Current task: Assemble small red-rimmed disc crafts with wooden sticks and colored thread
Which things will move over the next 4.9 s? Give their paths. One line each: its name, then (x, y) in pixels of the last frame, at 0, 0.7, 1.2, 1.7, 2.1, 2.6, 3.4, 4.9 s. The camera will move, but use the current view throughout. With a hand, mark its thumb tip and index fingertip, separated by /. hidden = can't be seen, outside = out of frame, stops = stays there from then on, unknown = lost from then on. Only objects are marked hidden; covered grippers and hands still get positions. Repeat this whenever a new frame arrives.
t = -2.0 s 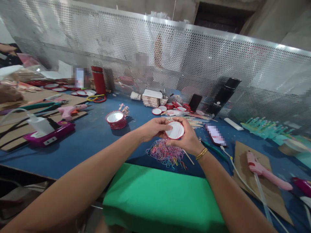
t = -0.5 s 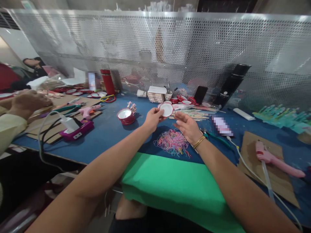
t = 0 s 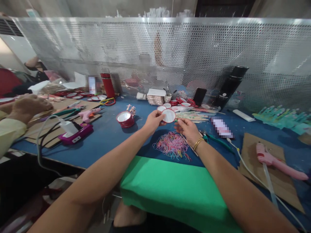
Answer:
red-rimmed white disc: (169, 116) (173, 120) (177, 117) (177, 118) (177, 118) (177, 118) (174, 119) (182, 112)
left hand: (167, 115)/(163, 116) (172, 118)/(167, 115) (176, 126)/(176, 110) (173, 127)/(177, 111) (173, 126)/(177, 111) (175, 123)/(175, 110) unknown
right hand: (177, 120)/(177, 119) (176, 121)/(177, 123) (180, 120)/(182, 121) (180, 120)/(183, 122) (181, 120)/(183, 122) (181, 120)/(183, 122) (178, 121)/(180, 124) (186, 115)/(187, 118)

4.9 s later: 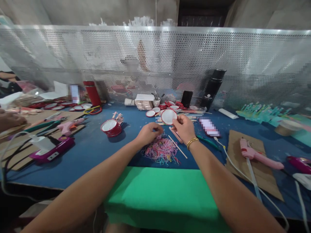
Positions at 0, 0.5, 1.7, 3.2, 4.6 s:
red-rimmed white disc: (169, 116) (169, 120) (165, 124) (170, 120) (170, 120)
left hand: (163, 132)/(163, 132) (160, 127)/(157, 128) (158, 123)/(153, 124) (164, 139)/(163, 136) (164, 138)/(161, 139)
right hand: (173, 120)/(175, 122) (172, 122)/(173, 123) (168, 126)/(171, 126) (174, 122)/(175, 121) (174, 122)/(175, 121)

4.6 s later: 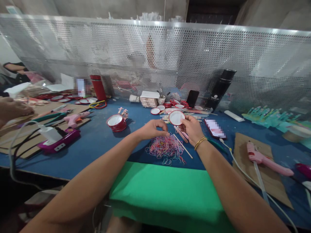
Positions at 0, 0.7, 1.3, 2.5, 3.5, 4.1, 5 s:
left hand: (170, 136)/(167, 136) (165, 144)/(166, 142) (165, 137)/(164, 137) (160, 137)/(161, 136) (158, 133)/(158, 133) (161, 137)/(162, 136) (166, 142)/(164, 140)

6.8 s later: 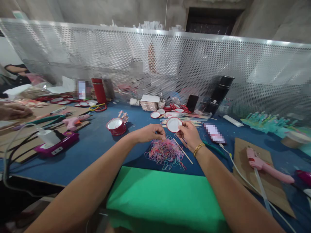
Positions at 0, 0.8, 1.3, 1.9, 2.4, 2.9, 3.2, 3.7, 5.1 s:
red-rimmed white disc: (174, 125) (174, 125) (173, 125) (173, 126) (171, 129) (168, 133) (167, 135) (169, 136) (172, 125)
left hand: (166, 140)/(163, 140) (167, 129)/(164, 132) (162, 120)/(157, 120) (162, 120)/(160, 123) (166, 124)/(161, 125) (167, 128)/(165, 128) (168, 130)/(166, 132) (168, 130)/(168, 132) (170, 135)/(173, 117)
right hand: (178, 126)/(178, 125) (177, 126)/(178, 125) (177, 126)/(178, 126) (176, 127)/(177, 126) (175, 129)/(173, 120) (171, 131)/(166, 128) (169, 132)/(167, 130) (170, 131)/(169, 133) (173, 126)/(178, 119)

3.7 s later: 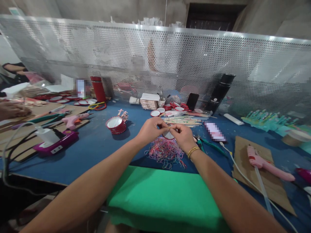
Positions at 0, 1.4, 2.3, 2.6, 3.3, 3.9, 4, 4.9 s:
red-rimmed white disc: (169, 134) (172, 124) (171, 124) (170, 124) (171, 126) (171, 126) (172, 125) (175, 123)
left hand: (168, 129)/(168, 130) (171, 134)/(173, 116) (171, 136)/(171, 116) (171, 136)/(171, 116) (173, 138)/(173, 118) (173, 137)/(173, 117) (173, 136)/(172, 117) (168, 125)/(168, 122)
right hand: (170, 129)/(169, 131) (173, 124)/(178, 117) (172, 124)/(177, 118) (174, 122)/(175, 119) (173, 124)/(174, 121) (174, 123)/(175, 121) (175, 123)/(176, 121) (178, 121)/(179, 119)

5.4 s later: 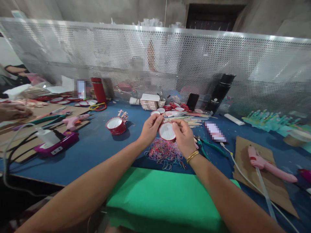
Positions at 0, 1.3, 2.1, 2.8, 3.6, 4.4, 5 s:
red-rimmed white disc: (168, 131) (166, 135) (168, 131) (164, 130) (168, 127) (167, 124) (168, 123)
left hand: (164, 117)/(164, 122) (159, 118)/(159, 128) (164, 121)/(164, 126) (160, 120)/(159, 124) (166, 132)/(169, 120) (166, 129)/(168, 117) (166, 131)/(167, 114)
right hand: (173, 123)/(171, 122) (175, 126)/(170, 127) (174, 124)/(171, 122) (159, 138)/(164, 122) (168, 133)/(167, 121) (169, 130)/(170, 117) (170, 131)/(170, 118)

